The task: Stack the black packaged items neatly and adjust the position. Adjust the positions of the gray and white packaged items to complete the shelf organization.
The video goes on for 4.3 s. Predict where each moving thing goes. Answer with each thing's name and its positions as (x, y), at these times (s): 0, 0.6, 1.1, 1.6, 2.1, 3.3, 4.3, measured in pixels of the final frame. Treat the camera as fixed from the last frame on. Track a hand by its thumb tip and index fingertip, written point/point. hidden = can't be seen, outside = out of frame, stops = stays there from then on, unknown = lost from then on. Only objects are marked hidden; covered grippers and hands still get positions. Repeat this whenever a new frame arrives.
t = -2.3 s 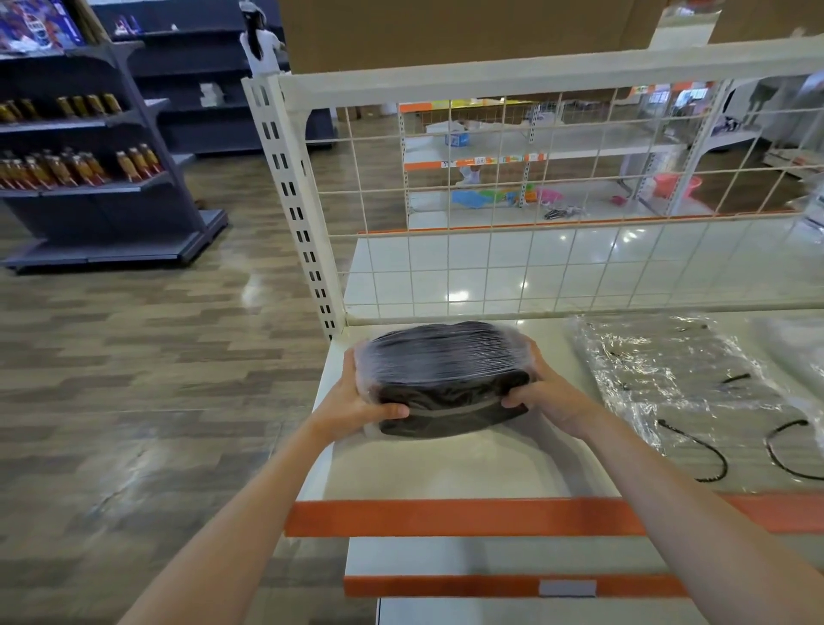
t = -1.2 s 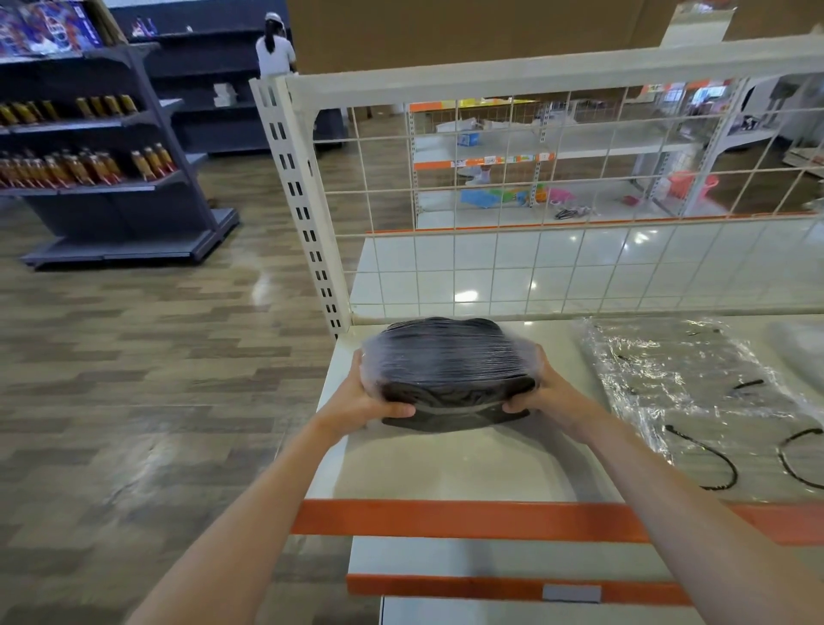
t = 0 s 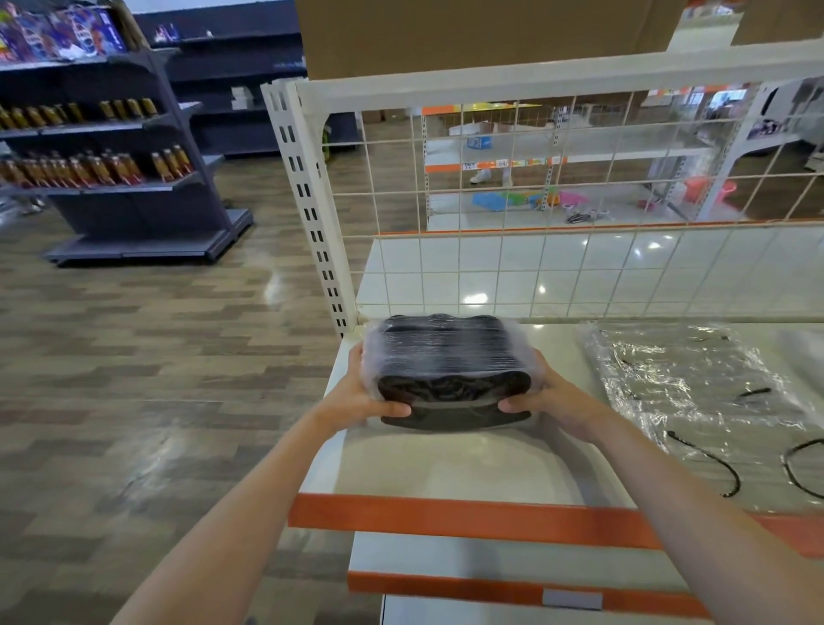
stack of black packaged masks: (452, 371) (450, 370) (451, 377) (447, 379) (447, 385) (435, 386) (435, 386)
stack of gray packaged masks: (708, 407) (708, 407) (708, 407) (708, 407) (708, 407) (708, 407) (723, 417)
left hand: (413, 417)/(379, 343) (410, 416)/(371, 333) (411, 413)/(369, 336) (405, 411)/(363, 345) (403, 400)/(354, 346) (624, 382)/(595, 349) (645, 355)/(632, 362)
right hand: (500, 420)/(495, 355) (497, 412)/(505, 338) (495, 414)/(499, 335) (493, 403)/(518, 334) (494, 414)/(523, 337) (700, 384)/(690, 347) (746, 354)/(766, 367)

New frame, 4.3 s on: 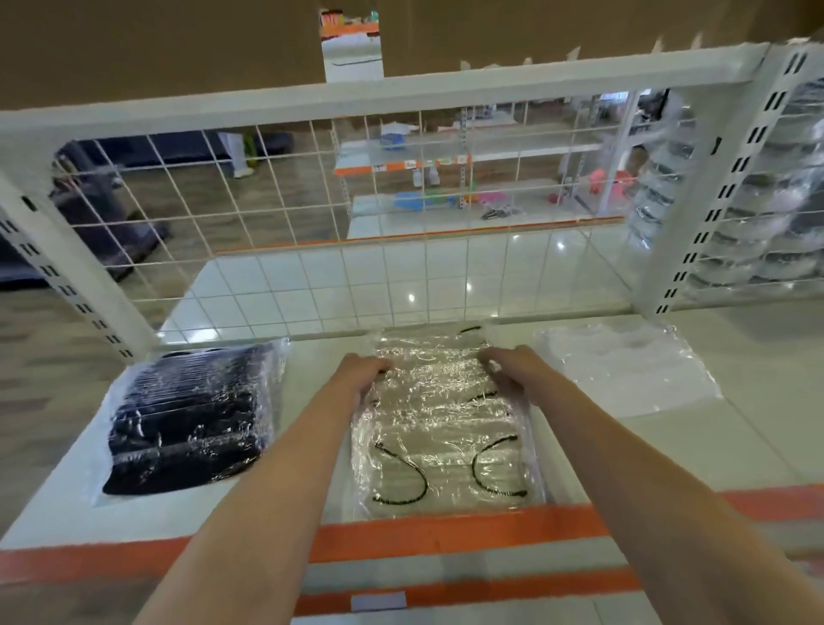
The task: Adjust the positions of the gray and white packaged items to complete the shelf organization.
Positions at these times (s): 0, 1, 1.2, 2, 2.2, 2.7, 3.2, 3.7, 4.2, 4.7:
stack of gray packaged masks: (442, 423) (447, 440) (449, 440) (439, 414) (442, 382) (443, 422) (439, 448) (437, 403) (432, 417) (434, 418)
left hand: (394, 366)/(389, 373) (389, 441)/(397, 384) (394, 454)/(372, 389) (412, 440)/(390, 381) (410, 405)/(398, 365) (410, 460)/(402, 396) (399, 485)/(410, 434) (398, 431)/(369, 366) (403, 458)/(370, 377) (382, 413)/(345, 363)
right hand: (478, 359)/(489, 370) (485, 375)/(492, 363) (501, 412)/(502, 358) (474, 444)/(474, 383) (475, 413)/(484, 350) (490, 448)/(493, 370) (487, 464)/(490, 363) (492, 426)/(498, 346) (499, 461)/(501, 361) (496, 450)/(489, 388)

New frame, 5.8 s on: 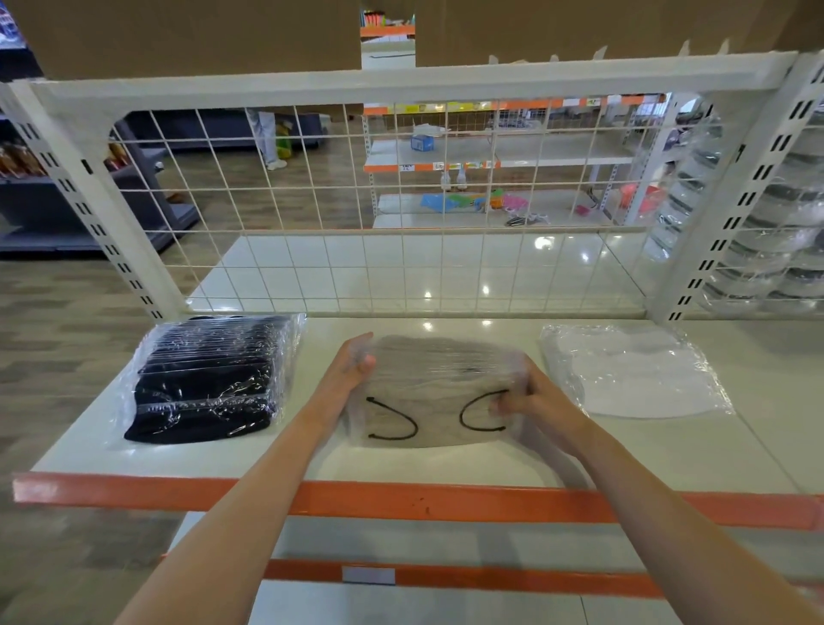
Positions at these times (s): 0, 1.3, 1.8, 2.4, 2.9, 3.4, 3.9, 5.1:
stack of gray packaged masks: (436, 392) (423, 378) (425, 371) (423, 383) stops
stack of white packaged masks: (633, 370) (633, 370) (633, 370) (633, 370) (633, 370) (618, 371) (634, 373) (654, 367)
left hand: (384, 357)/(381, 338) (386, 412)/(352, 344) (386, 396)/(349, 330) (389, 408)/(342, 334) (403, 377)/(385, 329) (602, 384)/(551, 333) (610, 378)/(552, 327) (643, 394)/(592, 349)
right hand: (495, 418)/(486, 368) (471, 415)/(485, 350) (467, 411)/(493, 329) (464, 411)/(513, 333) (500, 386)/(520, 346) (677, 375)/(676, 341) (692, 377)/(697, 355) (739, 393)/(716, 355)

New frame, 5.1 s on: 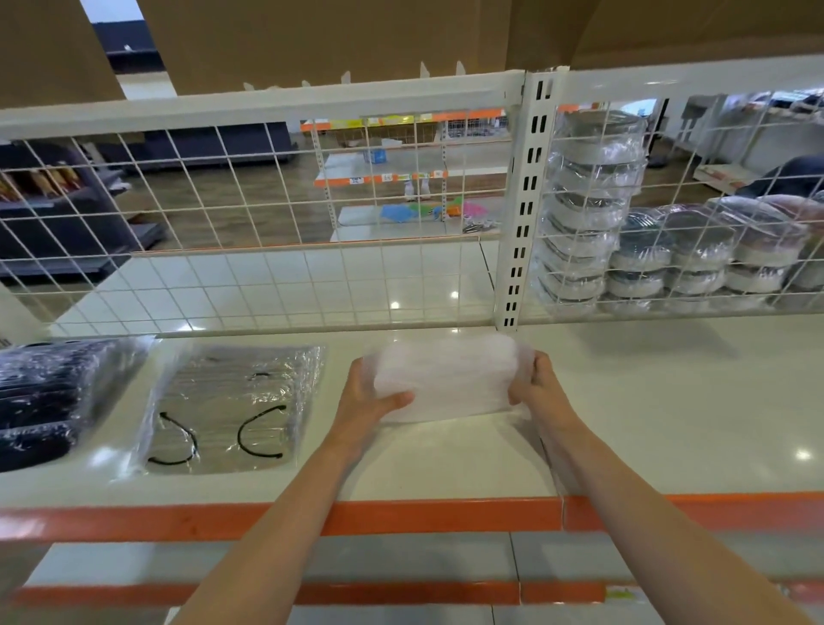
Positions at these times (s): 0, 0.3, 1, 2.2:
stack of white packaged masks: (448, 375) (442, 373) (440, 366) (421, 384)
left hand: (421, 403)/(390, 359) (422, 380)/(380, 346) (407, 384)/(371, 345) (376, 390)/(356, 351)
right hand: (510, 398)/(510, 360) (508, 389)/(503, 357) (489, 379)/(500, 343) (470, 373)/(471, 340)

